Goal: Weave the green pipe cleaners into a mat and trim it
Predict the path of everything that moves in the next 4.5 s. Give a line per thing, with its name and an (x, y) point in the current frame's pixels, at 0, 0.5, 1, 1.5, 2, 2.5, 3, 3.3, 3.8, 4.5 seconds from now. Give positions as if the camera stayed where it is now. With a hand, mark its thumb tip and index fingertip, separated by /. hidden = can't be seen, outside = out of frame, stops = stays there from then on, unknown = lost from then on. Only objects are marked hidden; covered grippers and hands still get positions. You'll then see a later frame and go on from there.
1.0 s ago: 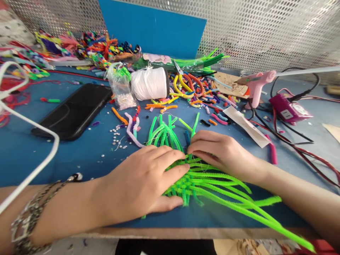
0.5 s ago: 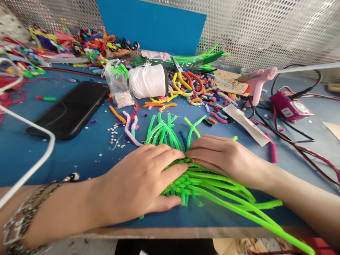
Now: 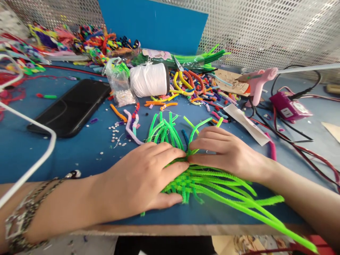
woven green pipe cleaner mat: (178, 174) (178, 174) (177, 175) (178, 176) (179, 174) (179, 174) (178, 176) (179, 175) (172, 171) (174, 171)
left hand: (182, 193)/(186, 168) (182, 192)/(186, 167) (180, 192)/(186, 168) (180, 191)/(186, 168) (180, 191)/(189, 170) (179, 192)/(189, 170) (179, 206)/(188, 171) (178, 196)/(183, 164) (174, 190)/(174, 158) (174, 189)/(177, 158)
right hand: (199, 162)/(191, 164) (192, 163)/(186, 162) (197, 169)/(196, 173) (201, 166)/(195, 164) (200, 165)/(196, 171) (197, 166)/(194, 169) (208, 163)/(199, 161) (225, 170)/(213, 173) (195, 159)/(189, 158) (197, 166)/(194, 169)

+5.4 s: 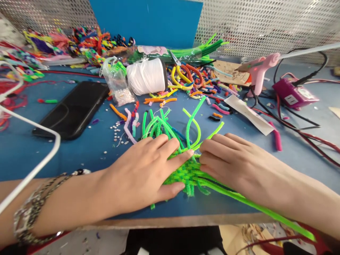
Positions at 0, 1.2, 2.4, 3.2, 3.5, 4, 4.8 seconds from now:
woven green pipe cleaner mat: (178, 169) (178, 168) (177, 168) (178, 168) (178, 168) (176, 168) (171, 168)
left hand: (182, 182)/(187, 156) (181, 182)/(189, 155) (179, 182)/(181, 155) (180, 182)/(182, 156) (180, 181)/(181, 158) (177, 181)/(177, 156) (173, 175)/(174, 148)
right hand: (203, 167)/(209, 173) (198, 149)/(195, 152) (197, 159)/(189, 154) (193, 158)/(190, 160) (193, 158)/(188, 157) (192, 159)/(188, 156) (197, 161)/(190, 165)

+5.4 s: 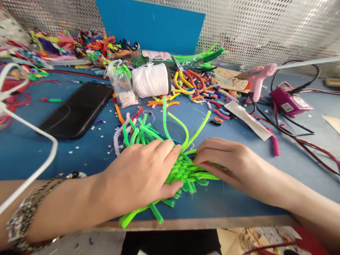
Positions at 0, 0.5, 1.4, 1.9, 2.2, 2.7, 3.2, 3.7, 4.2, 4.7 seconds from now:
left hand: (176, 178)/(176, 150) (177, 177)/(177, 152) (177, 178)/(179, 153) (177, 176)/(178, 159) (177, 176)/(175, 165) (177, 175)/(178, 164) (179, 178)/(180, 161) (179, 176)/(178, 155) (177, 178)/(176, 155) (178, 178)/(176, 151)
right hand: (200, 163)/(196, 171) (200, 157)/(196, 164) (199, 154)/(196, 158) (199, 156)/(195, 160) (199, 162)/(196, 169) (202, 170)/(202, 181) (196, 160)/(193, 164) (199, 162)/(199, 168) (199, 172)/(195, 174) (201, 178)/(197, 180)

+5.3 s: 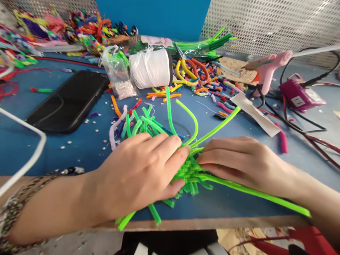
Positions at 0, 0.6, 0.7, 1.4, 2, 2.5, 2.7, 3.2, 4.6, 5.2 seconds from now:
woven green pipe cleaner mat: (173, 171) (178, 166) (178, 166) (178, 166) (178, 165) (176, 166) (175, 164) (174, 164) (177, 166) (177, 166)
left hand: (182, 171)/(183, 152) (182, 177)/(191, 159) (181, 180)/(191, 159) (182, 178)/(191, 158) (181, 177)/(193, 155) (180, 180)/(195, 161) (179, 183)/(196, 163) (180, 182)/(193, 163) (180, 182)/(196, 166) (181, 184)/(194, 163)
right hand: (206, 166)/(202, 168) (208, 151)/(198, 152) (206, 148)/(200, 152) (204, 146)/(203, 148) (205, 150)/(208, 161) (207, 154)/(214, 164) (207, 151)/(209, 155) (214, 159)/(212, 165) (219, 146)/(217, 147) (216, 153)/(205, 154)

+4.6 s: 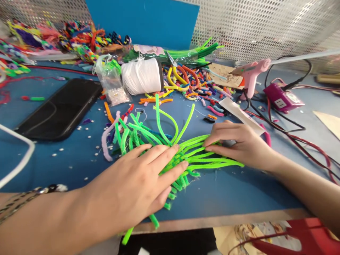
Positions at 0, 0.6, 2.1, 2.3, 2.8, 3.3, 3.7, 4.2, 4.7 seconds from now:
left hand: (171, 184)/(186, 167) (172, 186)/(185, 164) (172, 184)/(183, 162) (172, 183)/(186, 160) (172, 186)/(184, 164) (174, 183)/(185, 160) (175, 183)/(185, 162) (174, 184)/(185, 161) (174, 184)/(189, 165)
right hand: (207, 147)/(206, 149) (203, 154)/(194, 156) (195, 159)/(187, 158) (199, 158)/(197, 161) (196, 153)/(187, 150) (199, 156)/(197, 158) (203, 161)/(207, 169) (199, 161)/(196, 169) (201, 157)/(200, 160)

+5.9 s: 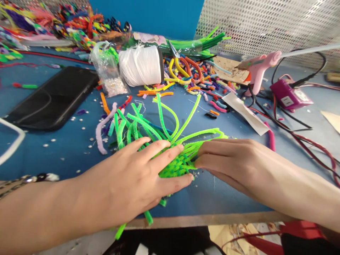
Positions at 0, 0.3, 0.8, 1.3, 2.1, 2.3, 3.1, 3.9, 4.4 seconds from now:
left hand: (166, 189)/(193, 178) (166, 190)/(193, 177) (167, 189)/(193, 176) (165, 185)/(191, 178) (165, 190)/(187, 176) (166, 185)/(189, 174) (168, 183)/(190, 172) (169, 183)/(188, 172) (162, 177)/(184, 151)
right hand: (205, 166)/(197, 174) (196, 168)/(194, 171) (199, 167)/(189, 168) (193, 165)/(192, 170) (197, 170)/(190, 170) (194, 165)/(190, 169) (195, 174)/(193, 174) (200, 177)/(199, 185) (203, 163)/(195, 172)

